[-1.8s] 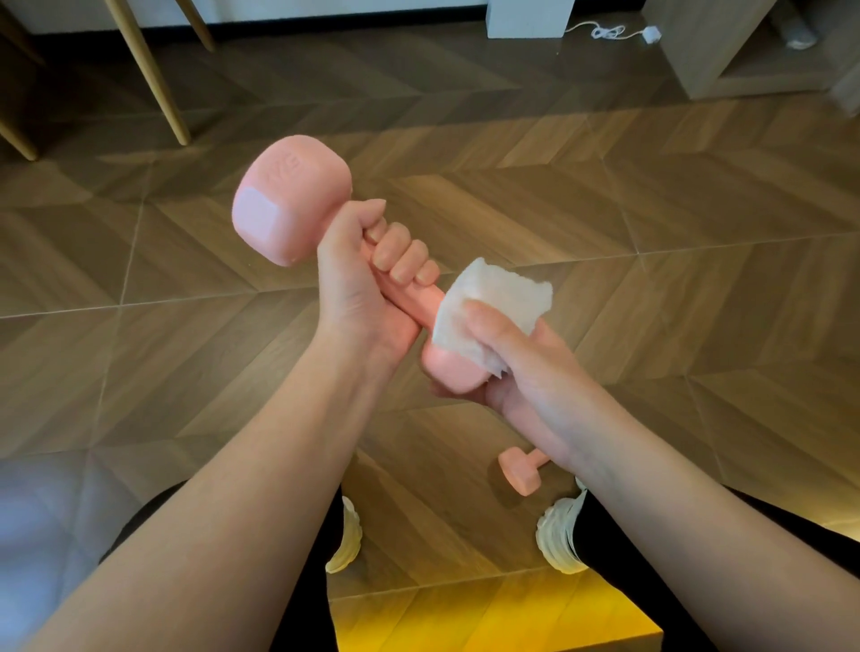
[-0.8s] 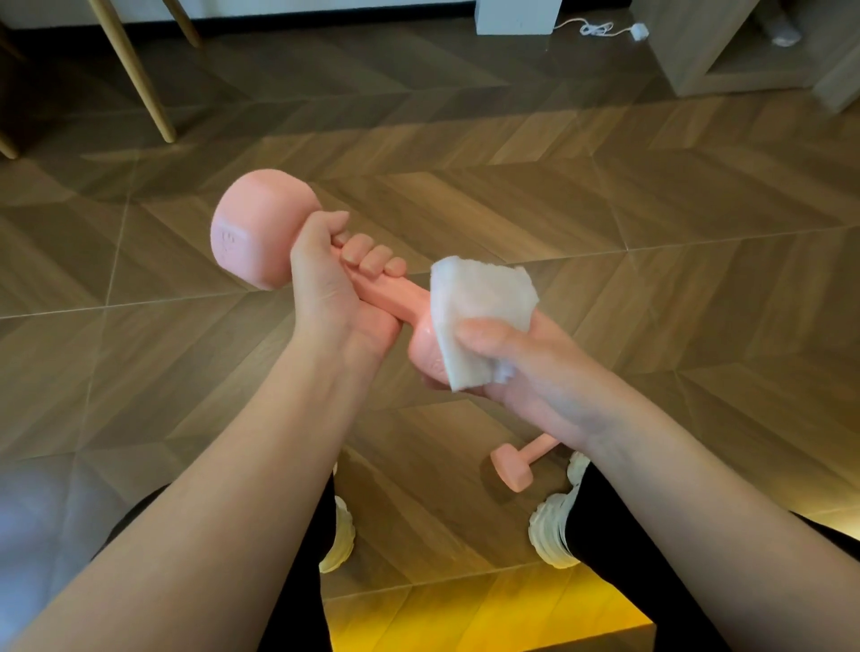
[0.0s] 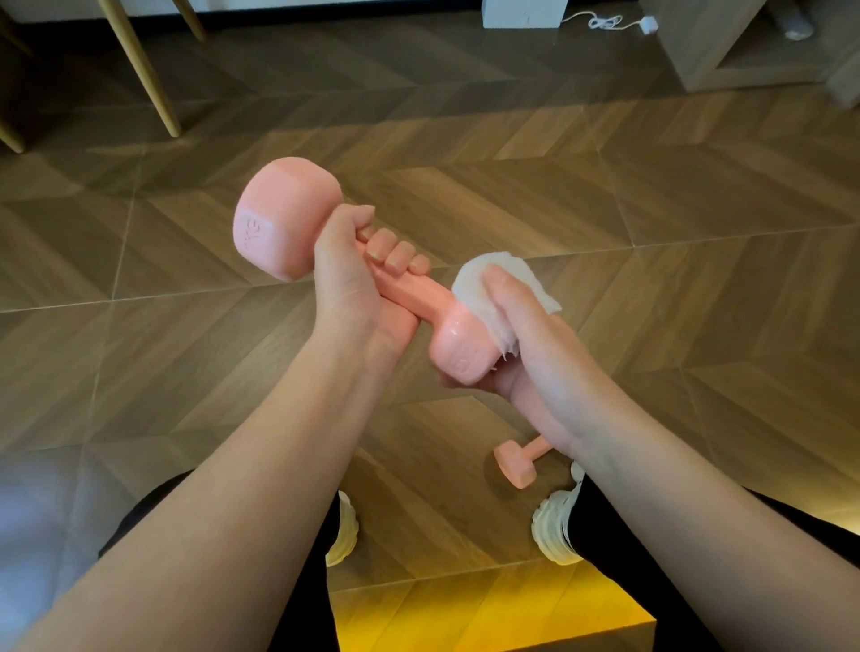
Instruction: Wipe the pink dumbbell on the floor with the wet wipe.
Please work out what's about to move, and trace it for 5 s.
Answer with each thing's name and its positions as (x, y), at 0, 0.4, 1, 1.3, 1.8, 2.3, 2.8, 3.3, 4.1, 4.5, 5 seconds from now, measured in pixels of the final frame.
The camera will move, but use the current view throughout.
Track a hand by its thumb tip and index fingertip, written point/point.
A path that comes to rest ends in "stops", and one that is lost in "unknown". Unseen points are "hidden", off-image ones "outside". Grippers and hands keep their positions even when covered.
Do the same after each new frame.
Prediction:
pink dumbbell: (383, 277) (377, 277) (377, 265) (388, 280) (380, 282) (378, 282) (368, 281) (376, 276) (374, 271) (372, 268) (365, 275)
white wet wipe: (500, 293) (471, 309) (494, 304) (481, 307) (475, 306) (470, 313) (474, 320) (511, 291) (491, 301) (483, 304) (463, 317)
left hand: (379, 213)/(361, 242) (374, 215)/(354, 250) (370, 194)/(361, 223) (382, 218)/(364, 247) (377, 223)/(358, 249) (372, 223)/(356, 248) (357, 221)/(342, 246) (367, 217)/(352, 240) (369, 202)/(350, 236) (358, 194)/(352, 230) (352, 206)/(339, 239)
right hand: (473, 274)/(448, 285) (434, 329)/(448, 281) (464, 311)/(439, 288) (446, 315)/(450, 312) (442, 312)/(437, 307) (431, 329)/(441, 289) (444, 359)/(440, 270) (481, 281)/(451, 268) (472, 286)/(442, 290) (455, 298)/(435, 288) (431, 345)/(445, 270)

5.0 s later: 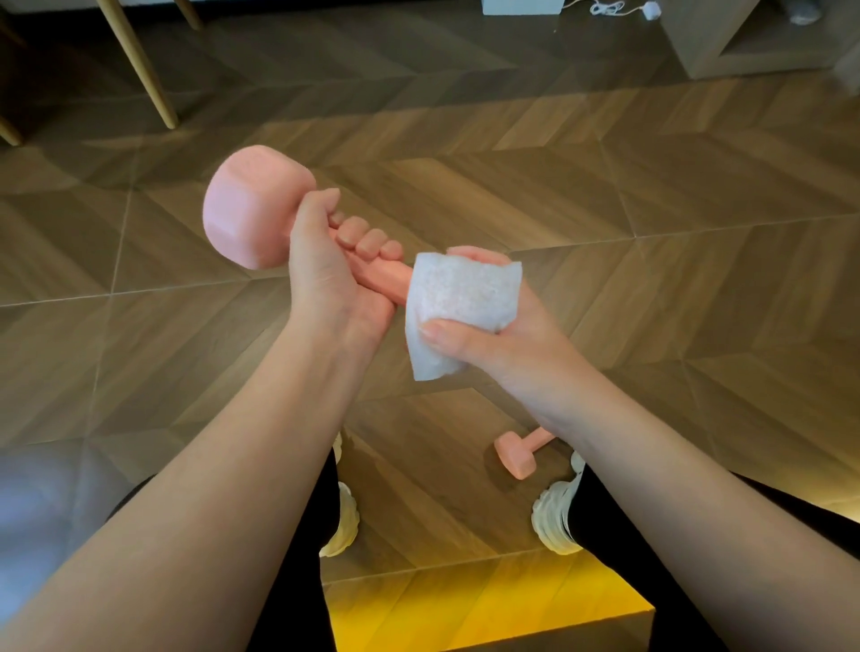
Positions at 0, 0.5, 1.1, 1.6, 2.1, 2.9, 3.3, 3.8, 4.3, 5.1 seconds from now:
pink dumbbell: (360, 263) (362, 258) (353, 248) (370, 250) (371, 251) (355, 257) (360, 250) (398, 279) (411, 281) (411, 287)
white wet wipe: (460, 305) (481, 295) (498, 284) (500, 281) (474, 301) (467, 312) (505, 285) (479, 322) (486, 336) (478, 332)
left hand: (347, 193)/(334, 227) (352, 184)/(336, 222) (338, 175)/(321, 211) (364, 176)/(345, 213) (369, 168)/(352, 212) (349, 183)/(329, 220) (359, 179)/(338, 215) (433, 220)/(391, 243) (452, 216)/(434, 246) (450, 213)/(423, 269)
right hand: (427, 333)/(441, 258) (459, 310)/(435, 272) (473, 293)/(441, 256) (484, 259)/(459, 262) (444, 318)/(424, 284) (439, 332)/(435, 261) (486, 257)/(442, 255) (444, 324)/(420, 341) (448, 346)/(422, 342) (445, 330)/(430, 329)

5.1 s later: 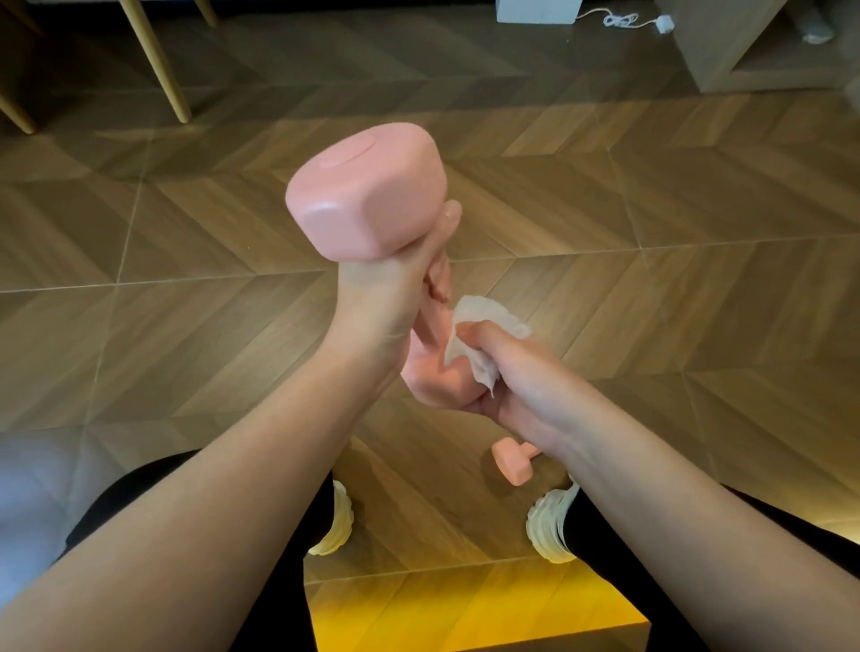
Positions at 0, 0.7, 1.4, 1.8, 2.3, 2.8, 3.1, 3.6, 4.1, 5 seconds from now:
pink dumbbell: (417, 289) (415, 296) (428, 290) (434, 272) (444, 282) (446, 277) (454, 292) (452, 300) (447, 296) (453, 319)
white wet wipe: (481, 336) (480, 340) (477, 352) (485, 351) (503, 348) (489, 354) (485, 349) (474, 367) (489, 351) (484, 378)
left hand: (458, 217)/(430, 271) (462, 222)/(433, 263) (481, 229)/(445, 265) (476, 233)/(455, 248) (484, 238)/(467, 259) (486, 252)/(474, 249) (510, 239)/(476, 265) (507, 256)/(475, 280) (493, 252)/(471, 267) (507, 270)/(473, 296)
right hand: (448, 332)/(433, 331) (451, 339)/(434, 333) (444, 345)/(426, 335) (450, 352)/(426, 347) (470, 343)/(460, 333) (466, 340)/(451, 333) (461, 339)/(450, 330) (446, 351)/(429, 349) (458, 353)/(442, 335) (440, 355)/(427, 361)

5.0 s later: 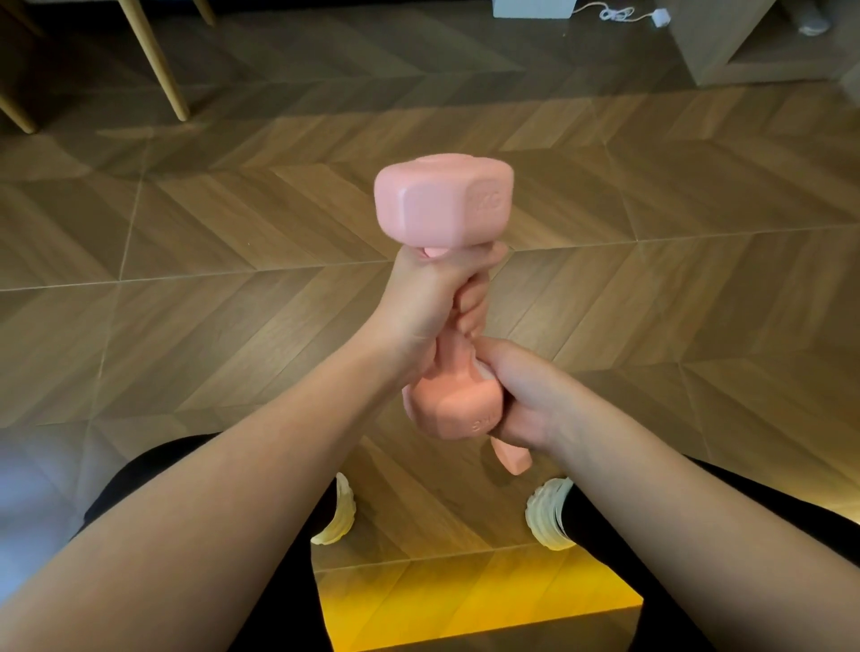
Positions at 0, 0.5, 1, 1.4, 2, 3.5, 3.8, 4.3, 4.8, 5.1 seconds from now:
pink dumbbell: (450, 307) (435, 297) (440, 287) (432, 287) (417, 322) (413, 350) (411, 335) (421, 351) (406, 330) (417, 338)
white wet wipe: (481, 364) (478, 350) (486, 339) (475, 338) (512, 322) (484, 274) (505, 279) (503, 271) (511, 284) (513, 279)
left hand: (502, 257)/(469, 281) (475, 246)/(456, 263) (479, 250)/(456, 261) (477, 238)/(460, 259) (462, 289)/(443, 301) (472, 277)/(458, 313) (452, 246)/(455, 294) (492, 315)/(475, 327) (462, 278)/(450, 297) (489, 307)/(469, 309)
right hand: (438, 342)/(426, 349) (454, 348)/(445, 342) (465, 335)/(456, 329) (447, 335)/(427, 332) (483, 316)/(490, 310) (510, 269)/(469, 240) (524, 270)/(485, 243) (530, 266)/(477, 250) (535, 270)/(485, 250) (532, 272)/(489, 249)

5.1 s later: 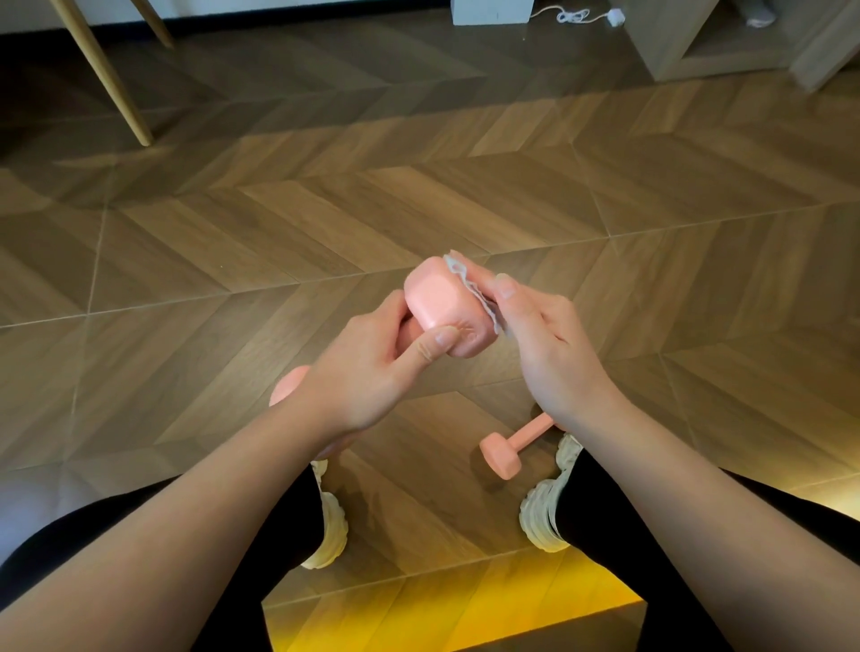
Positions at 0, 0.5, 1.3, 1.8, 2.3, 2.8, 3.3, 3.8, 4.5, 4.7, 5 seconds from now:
pink dumbbell: (382, 358) (381, 346) (388, 352) (390, 350) (378, 328) (375, 254) (315, 265) (316, 260) (331, 260) (325, 258) (333, 259)
white wet wipe: (474, 292) (494, 295) (467, 290) (476, 258) (490, 289) (504, 320) (434, 280) (434, 310) (424, 337) (426, 319) (417, 331)
left hand: (450, 323)/(434, 324) (446, 319)/(434, 305) (430, 269)/(444, 309) (465, 327)/(449, 323) (458, 334)/(420, 304) (406, 224)/(413, 248) (321, 215)/(305, 246) (334, 211)/(313, 240) (350, 209)/(326, 242) (340, 206)/(315, 238) (352, 212)/(325, 248)
right hand: (492, 283)/(448, 263) (506, 280)/(462, 267) (500, 283)/(461, 255) (498, 272)/(453, 292) (449, 310)/(438, 321) (469, 265)/(450, 270) (398, 319)/(407, 254) (444, 276)/(440, 244) (421, 297)/(394, 304) (425, 279)/(388, 293) (401, 294)/(389, 301)

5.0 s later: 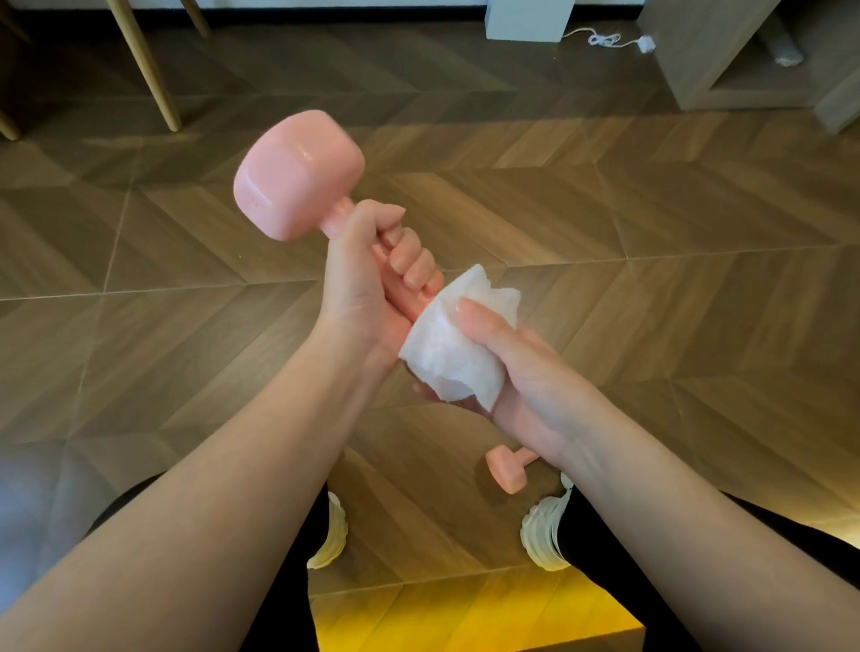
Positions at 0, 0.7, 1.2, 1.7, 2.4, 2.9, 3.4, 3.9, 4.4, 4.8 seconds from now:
pink dumbbell: (383, 262) (391, 263) (378, 262) (368, 273) (378, 281) (374, 271) (372, 273) (384, 278) (373, 276) (388, 275)
white wet wipe: (457, 340) (471, 326) (465, 341) (465, 336) (457, 350) (478, 332) (458, 334) (463, 339) (451, 351) (474, 336)
left hand: (405, 217)/(379, 251) (414, 221)/(392, 251) (391, 197)/(376, 230) (376, 213)/(357, 242) (388, 225)/(368, 253) (388, 218)/(373, 249) (377, 211)/(362, 243) (391, 222)/(374, 248) (378, 220)/(363, 245) (392, 220)/(378, 246)
right hand: (449, 302)/(428, 307) (487, 281)/(433, 304) (465, 307)/(432, 299) (458, 300)/(429, 303) (448, 328)/(437, 305) (484, 295)/(416, 322) (455, 298)/(438, 296) (456, 299)/(439, 298) (436, 346)/(439, 296) (473, 301)/(441, 303)

